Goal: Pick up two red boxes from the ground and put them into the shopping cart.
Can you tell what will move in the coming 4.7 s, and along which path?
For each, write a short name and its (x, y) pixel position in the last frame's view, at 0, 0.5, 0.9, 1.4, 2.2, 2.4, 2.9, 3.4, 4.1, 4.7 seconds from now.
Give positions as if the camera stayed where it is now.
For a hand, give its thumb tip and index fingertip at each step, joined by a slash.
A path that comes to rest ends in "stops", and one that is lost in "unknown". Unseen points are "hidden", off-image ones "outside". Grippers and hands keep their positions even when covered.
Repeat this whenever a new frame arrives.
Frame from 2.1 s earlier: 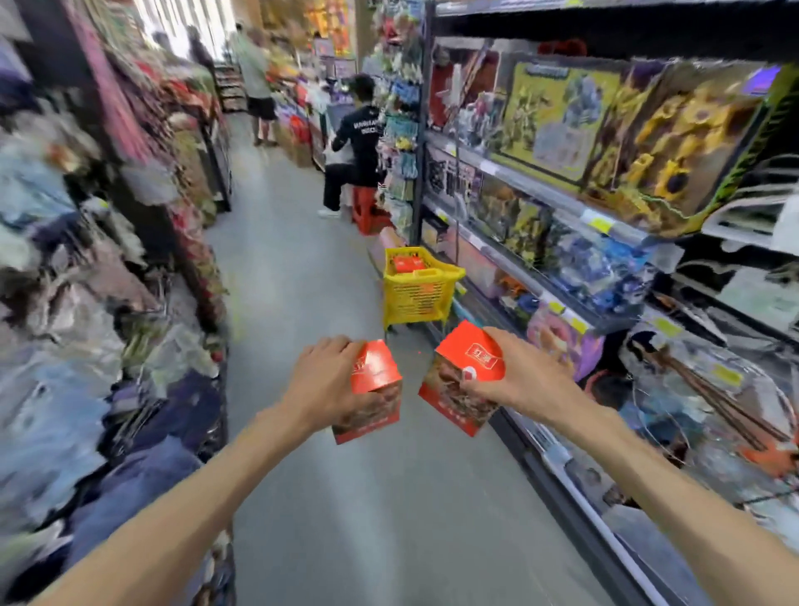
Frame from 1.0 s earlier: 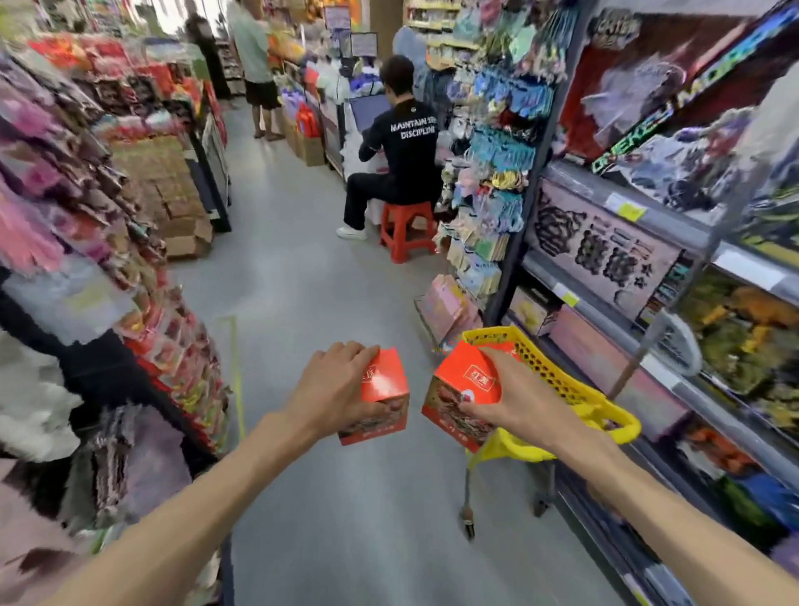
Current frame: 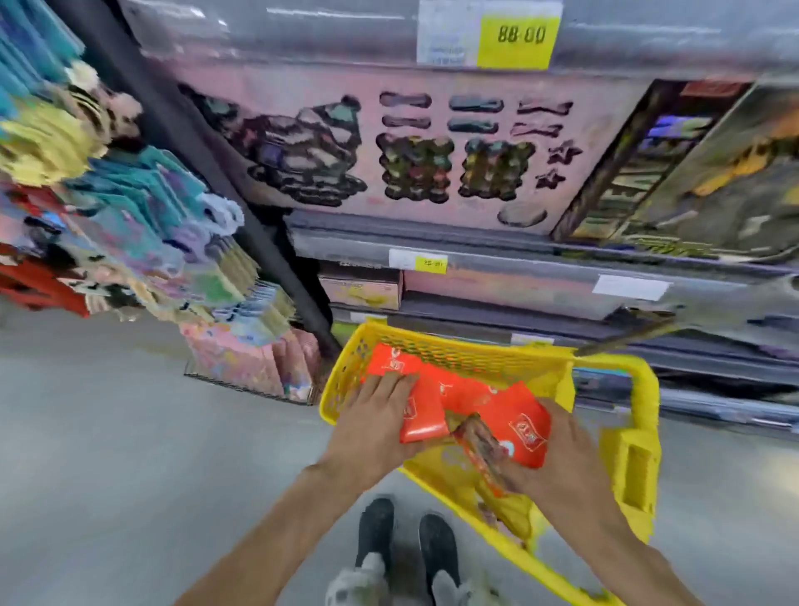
red snack box: (422, 410) (437, 426) (432, 424) (432, 427) (430, 422) (432, 424) (431, 426) hidden hidden hidden
red snack box: (507, 431) (510, 454) (476, 447) (474, 438) (462, 435) (463, 439) (468, 447) (468, 447) hidden hidden
left hand: (435, 443)/(414, 372) (427, 445)/(446, 397) (419, 441)/(429, 397) (412, 442)/(425, 398) (407, 438)/(421, 399) (411, 441)/(421, 400) (414, 443)/(424, 402) (530, 484)/(556, 434) unknown
right hand: (488, 449)/(535, 400) (486, 465)/(537, 424) (463, 470)/(490, 418) (481, 466)/(484, 416) (474, 457)/(474, 413) (474, 462)/(474, 419) (467, 470)/(478, 413) (595, 520)/(618, 483) unknown

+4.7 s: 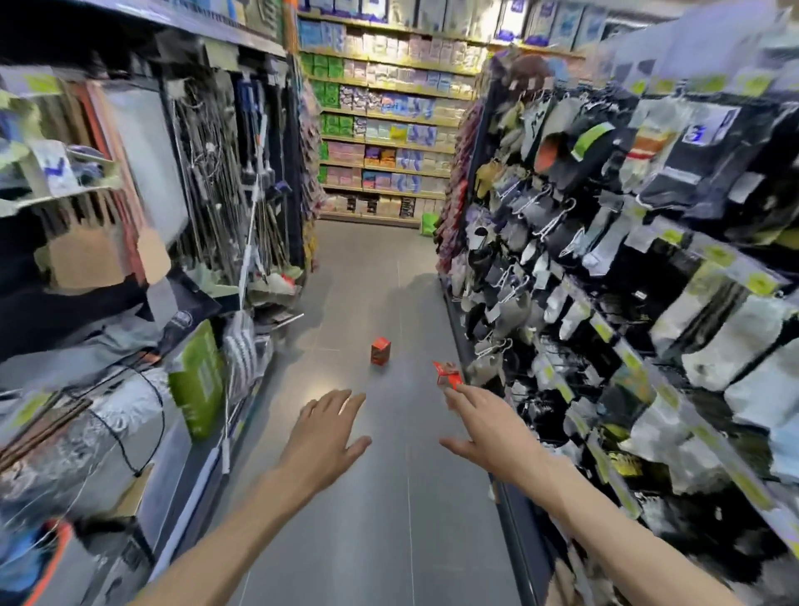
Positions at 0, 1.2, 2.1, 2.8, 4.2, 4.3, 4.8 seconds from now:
red snack box: (381, 351) (381, 351) (384, 348) (390, 361) (353, 223) (344, 223) (314, 274)
red snack box: (453, 380) (453, 380) (453, 380) (450, 382) (392, 209) (381, 205) (323, 224)
left hand: (368, 438)/(360, 399) (391, 264)/(390, 256) (392, 346)/(380, 334) (392, 354)/(392, 346) (360, 217)/(351, 212) (356, 215)/(344, 211) (344, 251)/(310, 253)
right hand: (440, 441)/(449, 396) (428, 258)/(433, 250) (416, 327)/(422, 321) (443, 375)/(459, 367) (396, 206)/(395, 197) (386, 201)/(383, 194) (342, 221)/(317, 211)

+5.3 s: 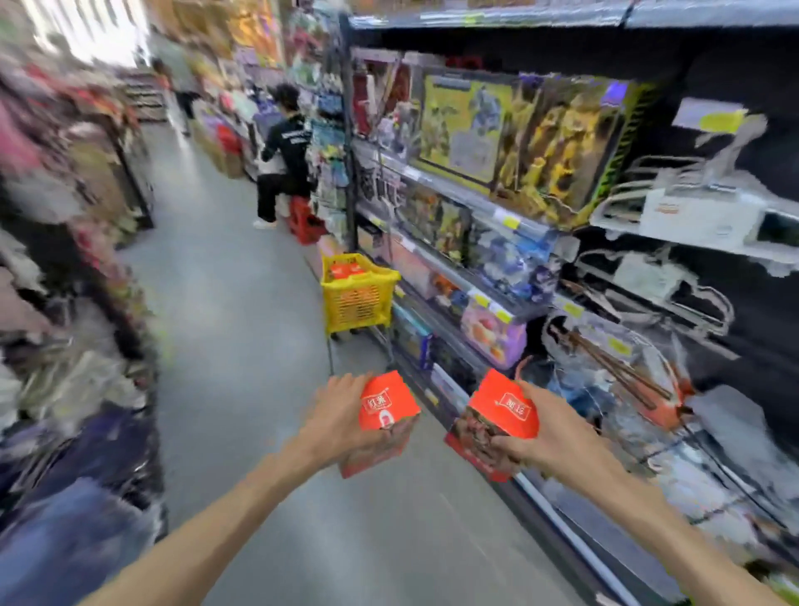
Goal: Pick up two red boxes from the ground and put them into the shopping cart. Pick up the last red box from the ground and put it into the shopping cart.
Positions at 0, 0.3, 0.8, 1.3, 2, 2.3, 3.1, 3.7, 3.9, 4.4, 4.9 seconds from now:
red snack box: (383, 419) (294, 337) (234, 249) (234, 202) (312, 187) (341, 209) (354, 252) (354, 251) (353, 243) hidden hidden
red snack box: (494, 425) (370, 319) (287, 234) (272, 191) (331, 193) (344, 199) (348, 248) (358, 256) (357, 248) hidden hidden
left hand: (392, 437)/(376, 378) (302, 339)/(285, 309) (240, 246)/(224, 235) (237, 200)/(232, 188) (309, 184)/(319, 185) (337, 210)/(347, 209) (344, 253)/(362, 250) (345, 254)/(363, 245) (346, 246)/(363, 240) (335, 200)/(349, 204) (312, 195)/(324, 196)
right hand: (490, 445)/(506, 399) (367, 326)/(380, 295) (287, 237)/(293, 219) (270, 194)/(283, 182) (325, 196)/(346, 191) (335, 197)/(359, 207) (336, 248)/(357, 253) (351, 262)/(371, 253) (351, 250)/(369, 248) (336, 203)/(348, 207) (288, 195)/(294, 198)

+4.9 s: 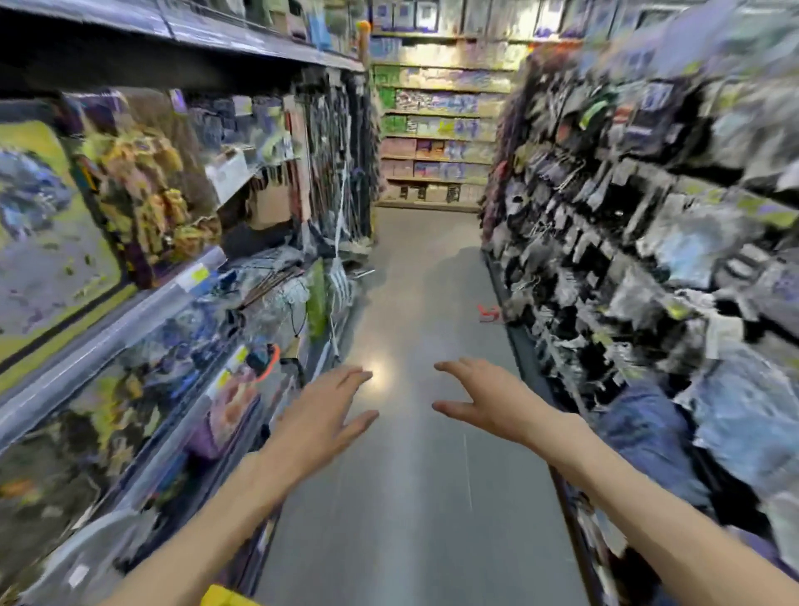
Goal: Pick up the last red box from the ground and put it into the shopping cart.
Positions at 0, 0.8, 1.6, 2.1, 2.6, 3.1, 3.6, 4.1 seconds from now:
left hand: (378, 410)/(370, 374) (460, 254)/(458, 236) (475, 201)/(472, 198) (475, 200)/(474, 195) (479, 227)/(478, 226) (475, 282)/(474, 281) (470, 294)/(468, 293) (471, 295)/(469, 294)
right hand: (435, 401)/(438, 361) (503, 252)/(505, 239) (506, 205)/(510, 200) (497, 199)/(500, 194) (488, 230)/(493, 234) (485, 293)/(491, 306) (483, 303)/(485, 316) (480, 305)/(486, 311)

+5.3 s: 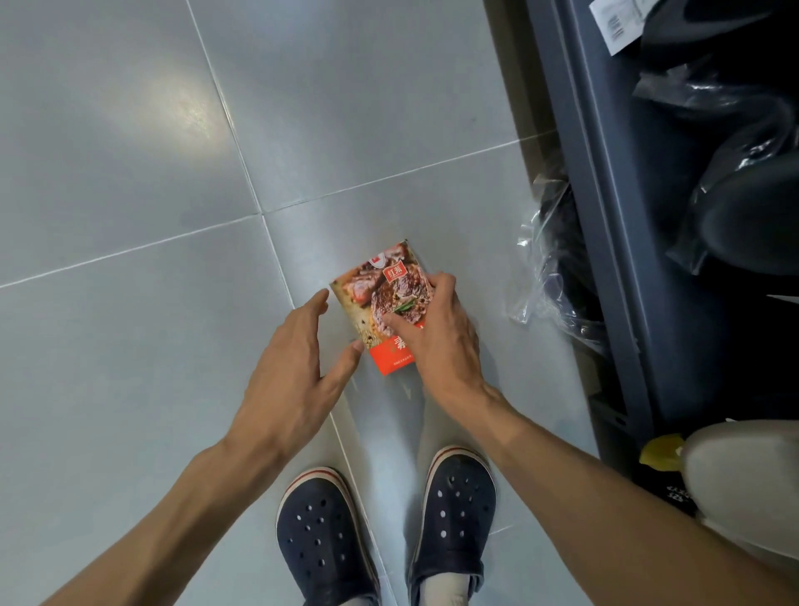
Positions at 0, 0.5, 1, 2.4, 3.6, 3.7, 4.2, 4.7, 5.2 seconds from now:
red snack box: (386, 306) (351, 325) (251, 325) hidden hidden hidden hidden hidden hidden
left hand: (361, 341)/(323, 285) (305, 371)/(265, 317) (159, 438)/(99, 317) unknown
right hand: (383, 317)/(426, 286) (350, 345)/(386, 302) (259, 348)/(320, 242) unknown

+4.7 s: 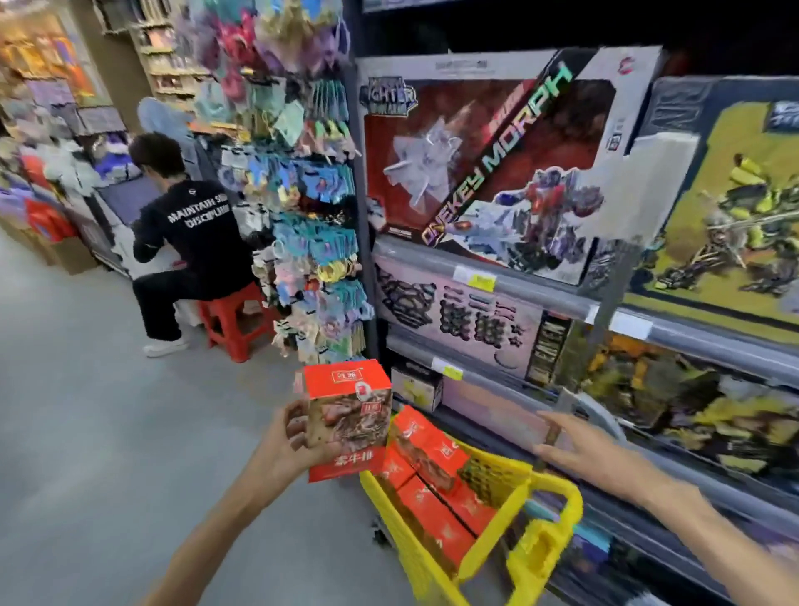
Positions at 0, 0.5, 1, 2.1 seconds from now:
red snack box: (347, 419) (441, 379) (493, 447) (478, 482)
left hand: (340, 456)/(316, 406) (421, 400)/(424, 370) (472, 457)/(483, 423) (468, 490)/(482, 457)
right hand: (535, 447)/(532, 410) (528, 448)/(554, 430) (502, 499)/(534, 488) (482, 521)/(509, 510)

